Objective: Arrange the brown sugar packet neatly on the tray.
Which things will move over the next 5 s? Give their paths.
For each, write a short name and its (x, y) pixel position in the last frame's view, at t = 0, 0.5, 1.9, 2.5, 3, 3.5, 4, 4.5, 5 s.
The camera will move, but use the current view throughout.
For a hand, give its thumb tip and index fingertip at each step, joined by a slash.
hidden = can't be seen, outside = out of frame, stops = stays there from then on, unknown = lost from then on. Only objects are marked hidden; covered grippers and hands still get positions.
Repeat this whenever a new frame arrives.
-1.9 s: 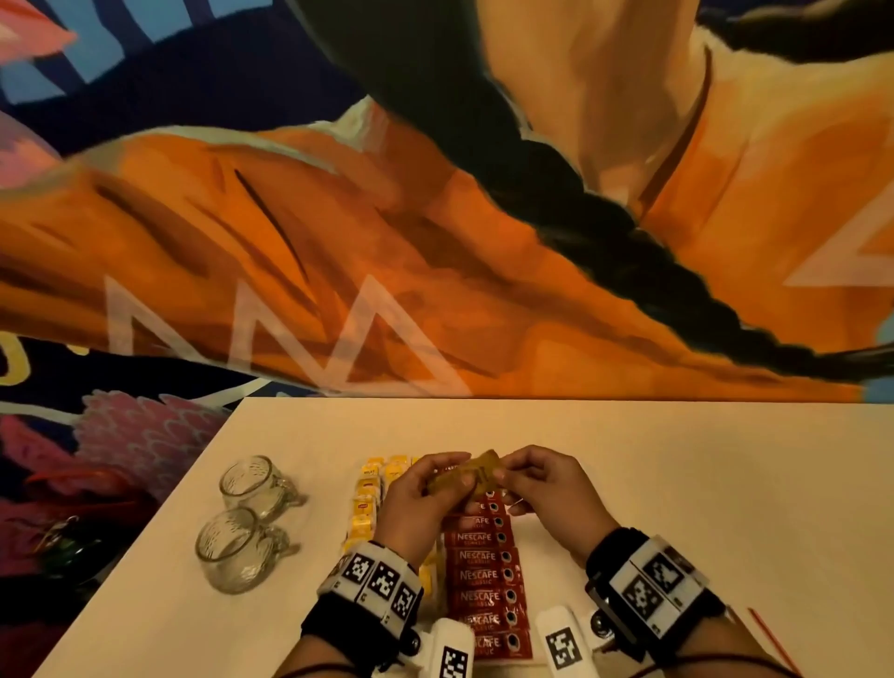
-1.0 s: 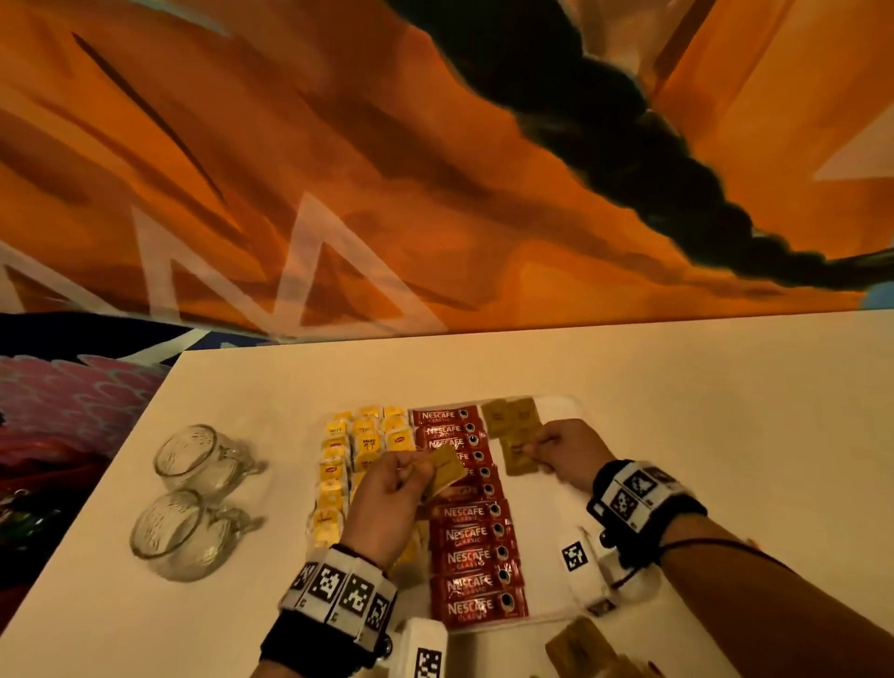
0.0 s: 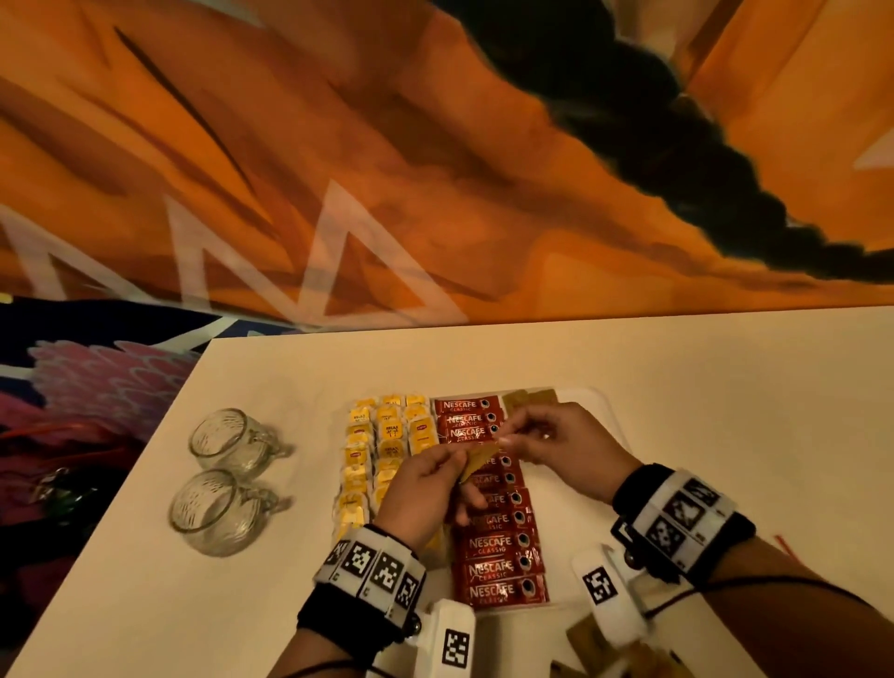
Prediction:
brown sugar packet: (478, 457) (482, 468) (559, 435) stops
left hand: (461, 451)/(481, 450) (463, 459)/(488, 465) (483, 487)/(486, 496) outside outside (611, 668)/(631, 654) (526, 582)/(529, 552) (474, 499)/(503, 521) (502, 500)/(510, 497)
right hand: (501, 442)/(499, 439) (502, 457)/(500, 453) (565, 434)/(573, 433) (642, 626)/(641, 597) outside/(683, 670) (664, 667)/(660, 637) (605, 536)/(594, 531) (534, 553)/(541, 543) (537, 484)/(526, 465)

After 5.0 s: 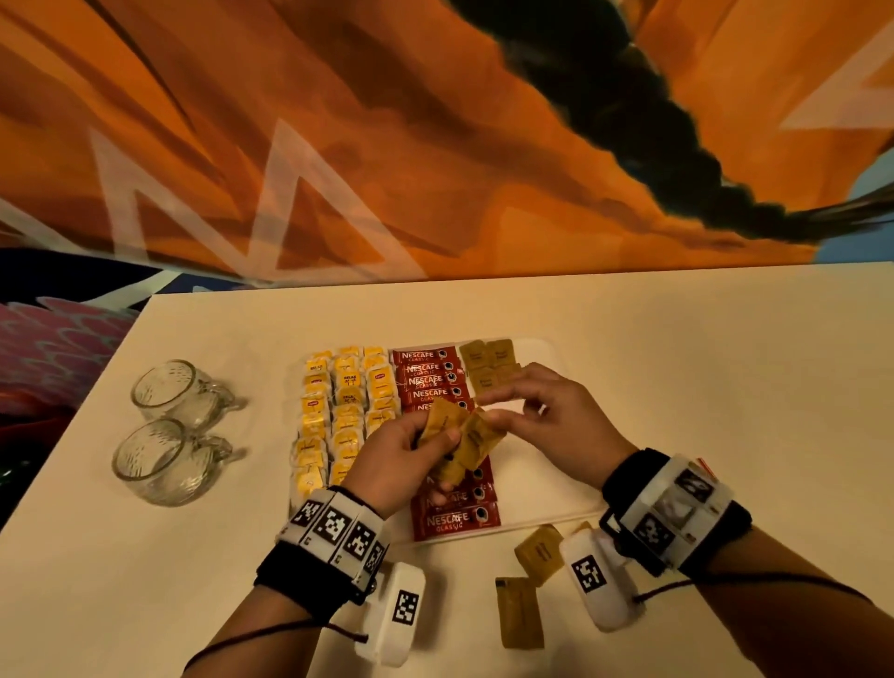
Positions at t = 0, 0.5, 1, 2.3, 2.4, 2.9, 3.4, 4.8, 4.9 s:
brown sugar packet: hidden (488, 466) (502, 415) hidden hidden (491, 412) stops
brown sugar packet: hidden hidden (428, 422) (480, 427) (470, 412) (530, 382) (521, 408) stops
brown sugar packet: hidden hidden (439, 454) (450, 465) (445, 457) (435, 452) (440, 442) (520, 423) (523, 438)
left hand: (456, 432)/(465, 429) (477, 448)/(477, 456) (440, 428)/(450, 429) (464, 437)/(471, 444) (457, 429)/(460, 435) (436, 423)/(447, 423) (426, 435)/(438, 414) (449, 430)/(439, 432) (439, 435)/(430, 437)
right hand: (490, 413)/(479, 397) (477, 461)/(481, 451) (509, 409)/(511, 413) (495, 402)/(479, 402) (502, 381)/(483, 396) (543, 381)/(546, 386) (529, 404)/(535, 414) (531, 412)/(529, 421) (534, 432)/(532, 440)

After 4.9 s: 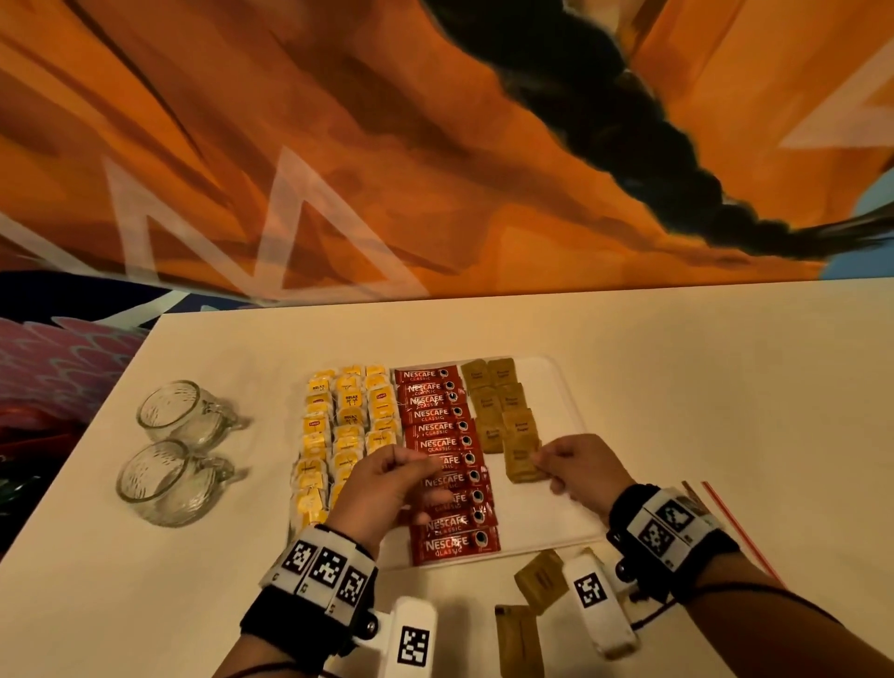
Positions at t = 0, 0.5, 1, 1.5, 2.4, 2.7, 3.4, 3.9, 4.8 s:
brown sugar packet: (524, 460) (503, 467) stops
brown sugar packet: (597, 569) (597, 569) (624, 609) (685, 645) (699, 649) (649, 610) (528, 501) (543, 459) hidden
brown sugar packet: (542, 580) (542, 580) (542, 580) (542, 580) (544, 591) (519, 566) (474, 486) (451, 459) (497, 462)
brown sugar packet: (518, 642) (518, 642) (521, 647) (525, 649) (535, 622) (539, 612) (482, 517) (468, 480) (462, 469)
left hand: (437, 458)/(428, 460) (442, 480)/(429, 484) (530, 651)/(497, 621) (555, 637)/(512, 611) (565, 618)/(545, 616) (550, 591)/(543, 565) (497, 500)/(499, 486) (463, 466)/(467, 458) (467, 438)/(475, 442)
right hand: (534, 454)/(533, 462) (517, 465)/(527, 467) (587, 586)/(604, 567) (643, 614)/(651, 598) (659, 601)/(637, 581) (610, 546)/(597, 548) (519, 486)/(519, 484) (548, 451)/(549, 453) (507, 455)/(510, 456)

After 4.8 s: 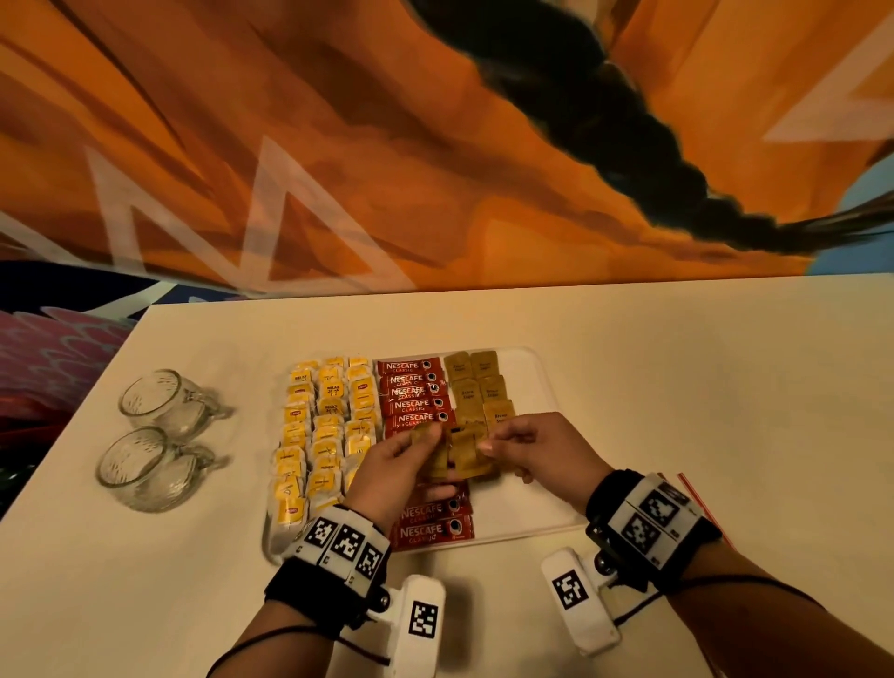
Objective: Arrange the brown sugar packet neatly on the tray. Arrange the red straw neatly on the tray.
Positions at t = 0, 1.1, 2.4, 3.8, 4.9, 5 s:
brown sugar packet: (471, 452) (417, 462) (500, 491) (491, 502) stops
brown sugar packet: (436, 459) (380, 465) (402, 482) (524, 453) (527, 487) (527, 487)
bunch of red straws: (705, 537) (705, 537) (705, 537) hidden (702, 575) (688, 584)
bunch of red straws: (686, 556) (686, 556) hidden hidden (741, 635) (718, 630)
left hand: (440, 427)/(449, 432) (403, 467)/(405, 460) (399, 459)/(420, 461) (446, 448)/(458, 452) (613, 544)/(609, 522) (620, 554)/(622, 530)
right hand: (480, 444)/(483, 445) (428, 459)/(430, 457) (506, 475)/(514, 475) (542, 455)/(544, 460) (680, 613)/(665, 533) (678, 624)/(645, 558)

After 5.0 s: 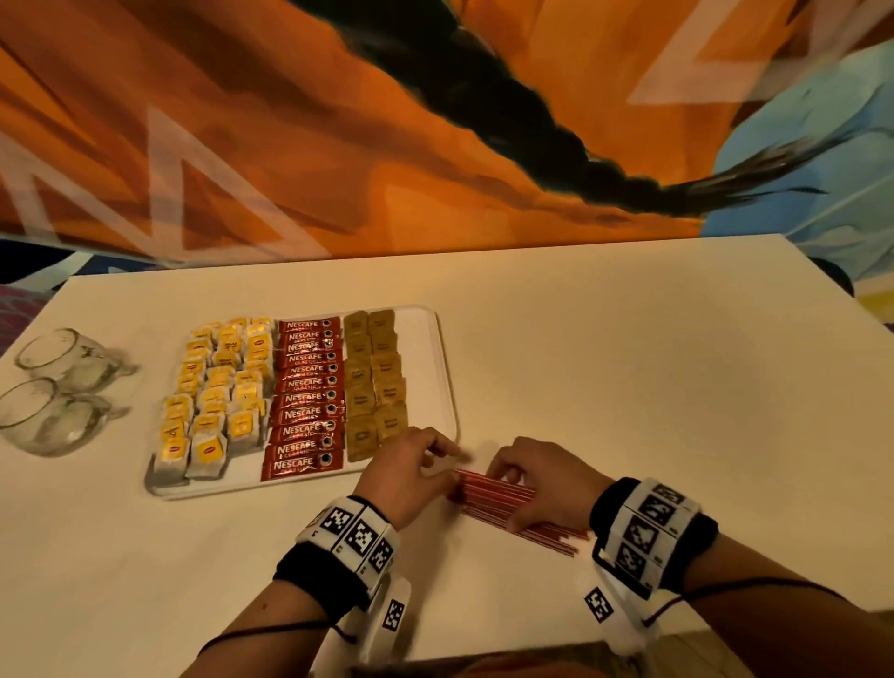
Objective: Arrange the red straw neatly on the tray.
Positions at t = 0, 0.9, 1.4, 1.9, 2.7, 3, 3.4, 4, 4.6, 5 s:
bunch of red straws: (503, 491) (501, 472) (457, 443) (337, 390) (297, 392) (307, 403) (311, 407) (291, 393) (339, 405) (356, 398)
left hand: (458, 473)/(461, 452) (488, 476)/(477, 459) (444, 460)/(446, 442) (381, 394)/(391, 409) (348, 408)/(357, 422) (356, 418)/(360, 435) (357, 430)/(350, 450) (300, 353)/(345, 393) (381, 439)/(371, 430) (384, 432)/(372, 442)
right hand: (505, 530)/(489, 479) (494, 481)/(491, 471) (461, 416)/(489, 446) (365, 415)/(414, 302) (317, 367)/(348, 297) (359, 319)/(337, 341) (344, 329)/(335, 359) (349, 344)/(377, 391) (368, 363)/(396, 392) (396, 305)/(364, 331)

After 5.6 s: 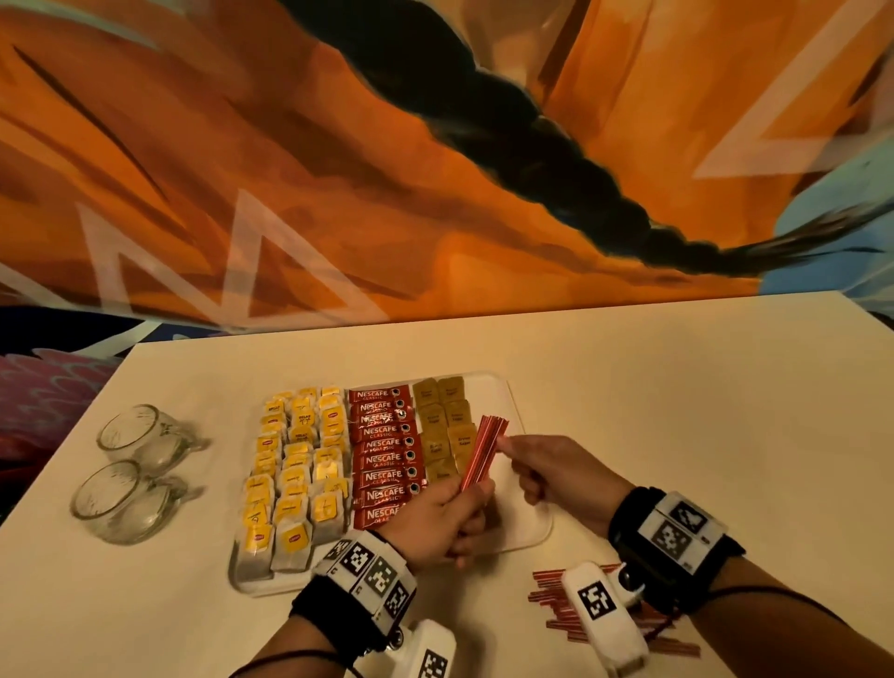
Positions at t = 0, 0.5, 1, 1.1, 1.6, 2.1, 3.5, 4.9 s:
bunch of red straws: (479, 461) (508, 428) (497, 408) (496, 407) (496, 418) (497, 415) stops
left hand: (493, 485)/(481, 505) (526, 443)/(512, 459) (508, 414)/(497, 416) (505, 412)/(496, 412) (486, 417)/(485, 413) (499, 454)/(486, 398) (509, 441)/(494, 407) (603, 631)/(582, 593)
right hand: (498, 437)/(495, 460) (500, 410)/(509, 420) (484, 384)/(502, 390) (482, 384)/(498, 390) (490, 405)/(492, 387) (512, 461)/(502, 390) (523, 451)/(517, 391) (623, 621)/(617, 601)

